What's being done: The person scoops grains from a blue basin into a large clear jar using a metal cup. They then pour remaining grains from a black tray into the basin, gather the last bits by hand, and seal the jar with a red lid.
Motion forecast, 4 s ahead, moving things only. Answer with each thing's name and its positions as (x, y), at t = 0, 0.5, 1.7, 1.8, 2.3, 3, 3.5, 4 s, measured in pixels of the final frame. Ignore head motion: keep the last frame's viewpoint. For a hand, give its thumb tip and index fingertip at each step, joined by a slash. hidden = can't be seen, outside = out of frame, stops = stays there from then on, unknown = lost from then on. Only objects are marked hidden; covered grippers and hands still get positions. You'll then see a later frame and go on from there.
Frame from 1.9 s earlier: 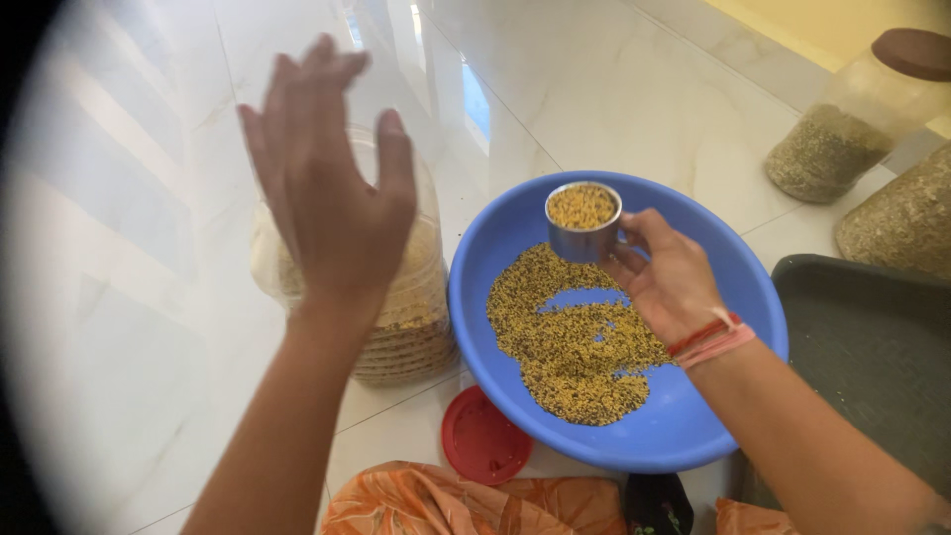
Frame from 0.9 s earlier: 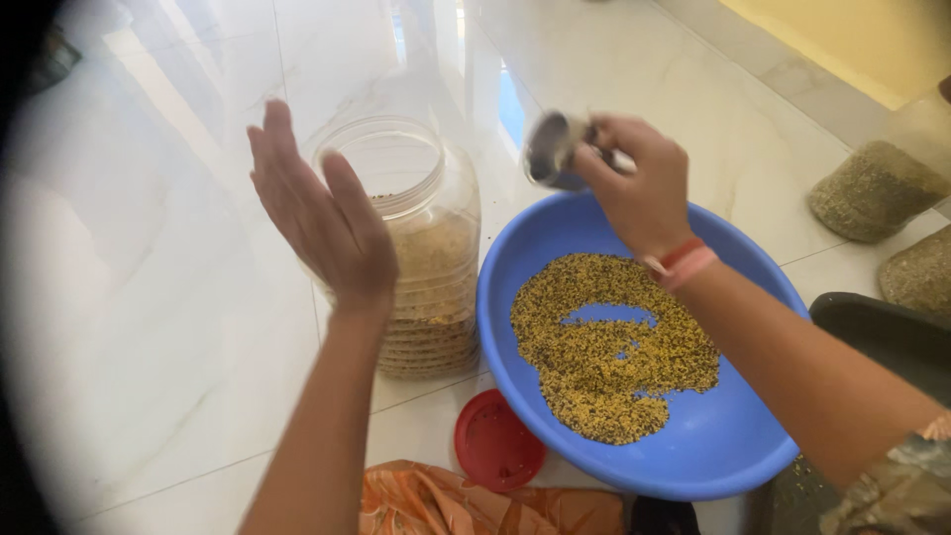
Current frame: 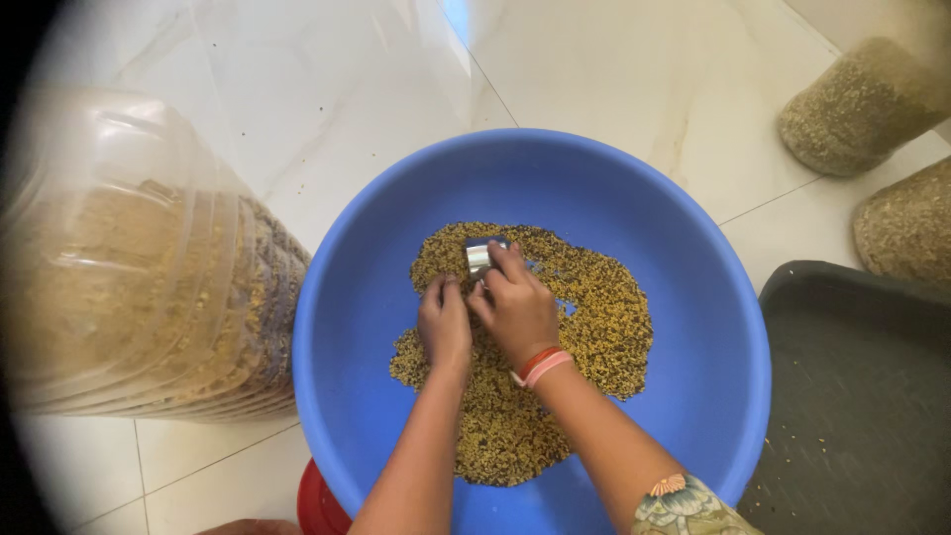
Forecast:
small metal cup: (484, 259) (505, 303) outside outside (585, 294) (504, 373) (485, 283) outside
left hand: (451, 279)/(453, 277) (498, 296)/(497, 289) outside outside (440, 340)/(415, 288) (481, 329)/(485, 336) (125, 201)/(128, 141) outside
right hand: (482, 288)/(489, 284) (522, 298)/(507, 302) outside outside (589, 322)/(599, 307) (506, 356)/(504, 365) (558, 273)/(537, 278) outside

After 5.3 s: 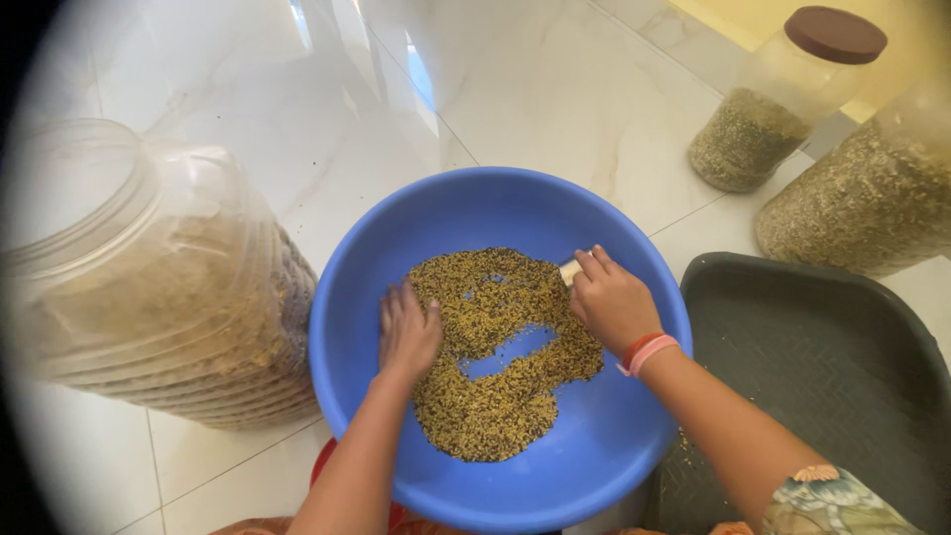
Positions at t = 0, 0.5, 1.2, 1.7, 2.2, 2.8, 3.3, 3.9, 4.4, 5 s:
small metal cup: (574, 275) (476, 292) (475, 304) (73, 71) (252, 91) (818, 400) (811, 381) stops
blue plastic basin: (501, 348) (501, 348) (501, 348) (501, 348) (501, 348) (501, 348) (501, 348) (575, 335) (641, 240) (553, 257)
left hand: (434, 299)/(399, 273) (453, 294)/(453, 285) (293, 216)/(304, 156) (35, 174)/outside outside (712, 361)/(721, 294) (644, 373)/(657, 324) (410, 383)/(335, 336) (478, 370)/(471, 345) (437, 387)/(441, 373)
right hand: (578, 289)/(586, 283) (479, 318)/(487, 317) (543, 277)/(531, 287) (108, 89)/(144, 81) (293, 85)/(322, 91) (800, 393)/(788, 395) (742, 402)/(767, 408) (650, 443)/(653, 423) (647, 418)/(666, 396) (599, 402)/(614, 387)

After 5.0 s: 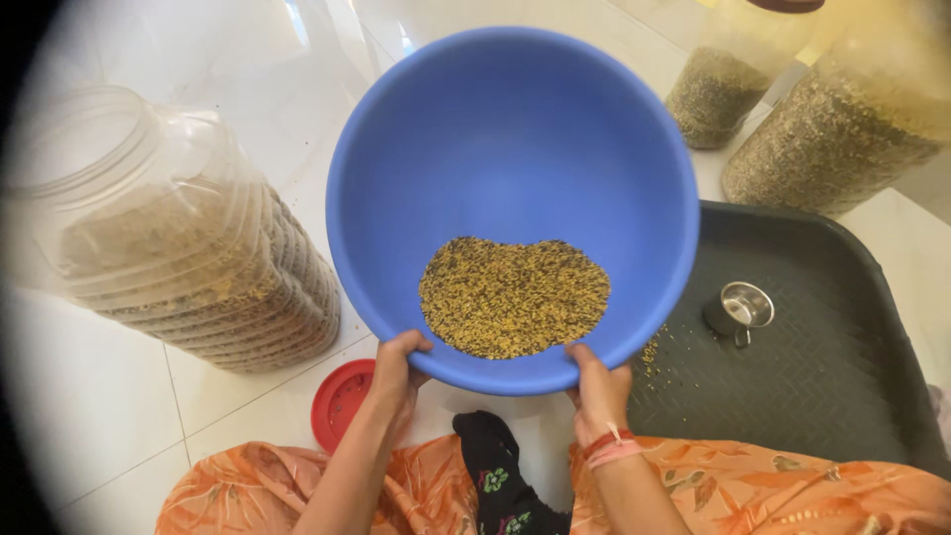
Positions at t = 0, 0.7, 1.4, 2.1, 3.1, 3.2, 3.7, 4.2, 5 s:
small metal cup: (740, 311) (727, 300) (688, 235) (525, 281) (449, 297) (461, 286) (315, 89) (27, 60) (417, 170)
blue plastic basin: (513, 211) (465, 269) stops
left hand: (423, 342)/(427, 332) (456, 290)/(412, 245) (460, 267)/(457, 247) (431, 287)/(402, 287) (415, 239)/(410, 233) (382, 207)/(375, 193) outside outside/(92, 97) (208, 168)/(165, 93)
right hand: (569, 348)/(584, 337) (725, 287)/(815, 274) (664, 247)/(665, 247) (525, 292)/(515, 249) (444, 334)/(459, 271) (453, 316)/(470, 261) (346, 141)/(358, 75) (146, 124)/(101, 23) (434, 220)/(435, 136)

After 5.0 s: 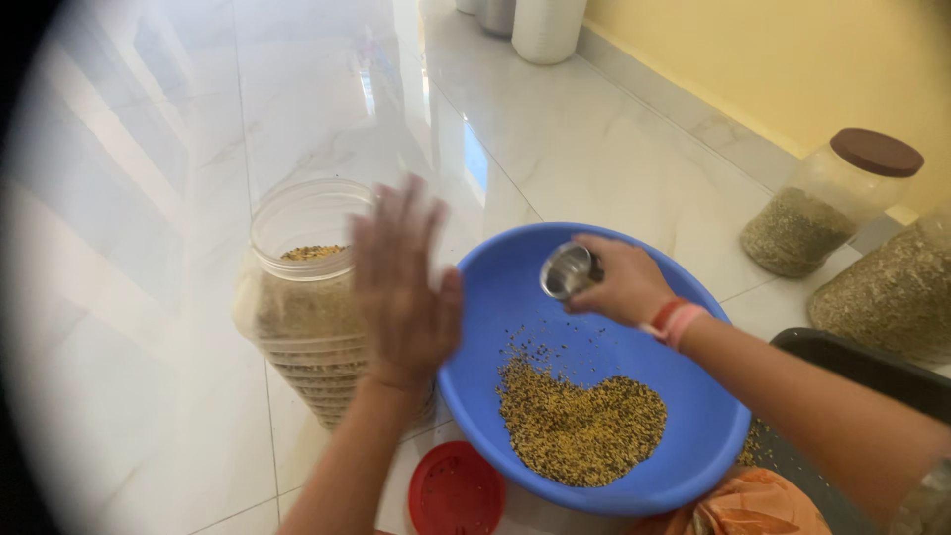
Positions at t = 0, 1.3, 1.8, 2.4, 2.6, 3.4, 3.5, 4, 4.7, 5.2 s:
small metal cup: (571, 272) (563, 357) (377, 160) (487, 174) (617, 286) (545, 421) (551, 409) (545, 343) (297, 176) (604, 340)
left hand: (451, 266)/(430, 204) (463, 238)/(489, 238) (231, 185)/(300, 194) (221, 199)/(252, 175) (476, 326)/(462, 268) (519, 372)/(499, 392) (537, 360)/(505, 373) (449, 287)/(446, 264) (272, 245)/(262, 210) (374, 271)/(306, 217)
right hand: (567, 314)/(571, 240) (548, 383)/(569, 327) (392, 198)/(368, 109) (488, 215)/(488, 134) (625, 315)/(618, 255) (554, 449)/(541, 400) (540, 443)/(536, 387) (531, 375)/(550, 312) (309, 212)/(266, 200) (617, 368)/(595, 311)

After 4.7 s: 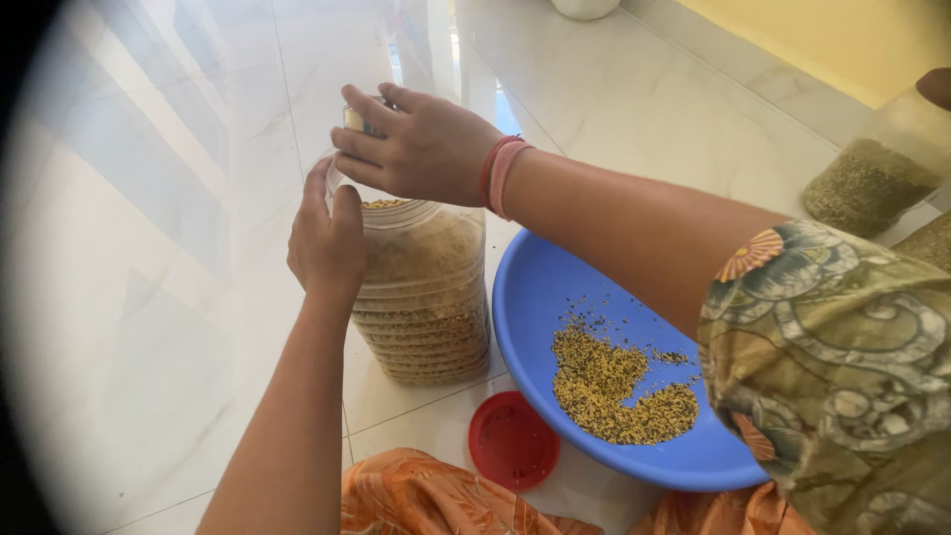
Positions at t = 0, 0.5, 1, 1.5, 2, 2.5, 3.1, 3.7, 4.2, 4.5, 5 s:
small metal cup: (367, 119) (659, 296) (659, 358) (614, 361) (551, 167) (394, 98) (647, 355) (663, 341) (688, 280) (654, 309) (595, 390)
blue plastic basin: (648, 351) (648, 351) (648, 351) (648, 351) (648, 351) (648, 351) (648, 351) (674, 304) (701, 285) (663, 302) (648, 320)
left hand: (341, 192)/(328, 160) (442, 214)/(379, 159) (574, 429)/(551, 369) (607, 346)/(615, 335) (374, 171)/(365, 117) (370, 192)/(355, 141) (535, 352)/(474, 328) (512, 347)/(507, 340) (515, 342)/(510, 334) (512, 349)/(506, 341) (514, 330)/(505, 322)
right hand: (378, 156)/(338, 143) (673, 324)/(651, 267) (647, 376)/(637, 353) (593, 396)/(590, 348) (534, 207)/(555, 129) (395, 144)/(360, 120) (617, 366)/(668, 333) (639, 356)/(690, 322) (663, 297)/(723, 256) (653, 339)/(669, 282) (595, 424)/(588, 381)

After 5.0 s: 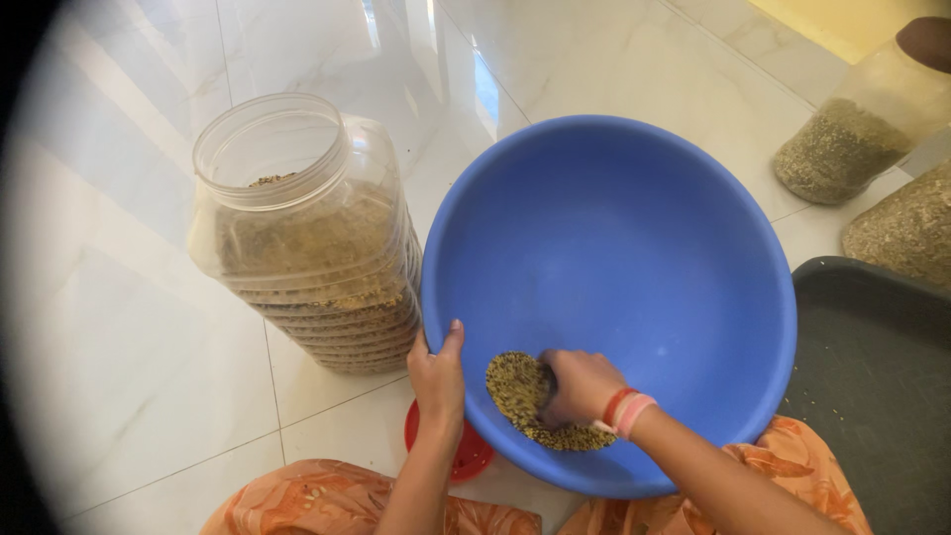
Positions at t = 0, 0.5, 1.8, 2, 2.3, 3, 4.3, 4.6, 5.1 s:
small metal cup: (553, 380) (513, 313) (507, 161) (592, 281) (609, 295) (552, 363) (564, 238) (387, 26) (374, 33)
blue plastic basin: (608, 306) (607, 324) stops
left hand: (456, 322)/(450, 311) (429, 315)/(448, 327) (320, 238)/(228, 197) (481, 309)/(476, 264) (500, 329)/(489, 289) (514, 328)/(503, 284) (293, 193)/(305, 177) (318, 210)/(229, 136) (331, 218)/(243, 154)
right hand: (551, 419)/(546, 371) (504, 351)/(516, 282) (509, 210)/(501, 113) (604, 309)/(587, 250) (615, 318)/(590, 288) (573, 387)/(533, 375) (547, 280)/(571, 200) (387, 108)/outside (397, 89)/outside

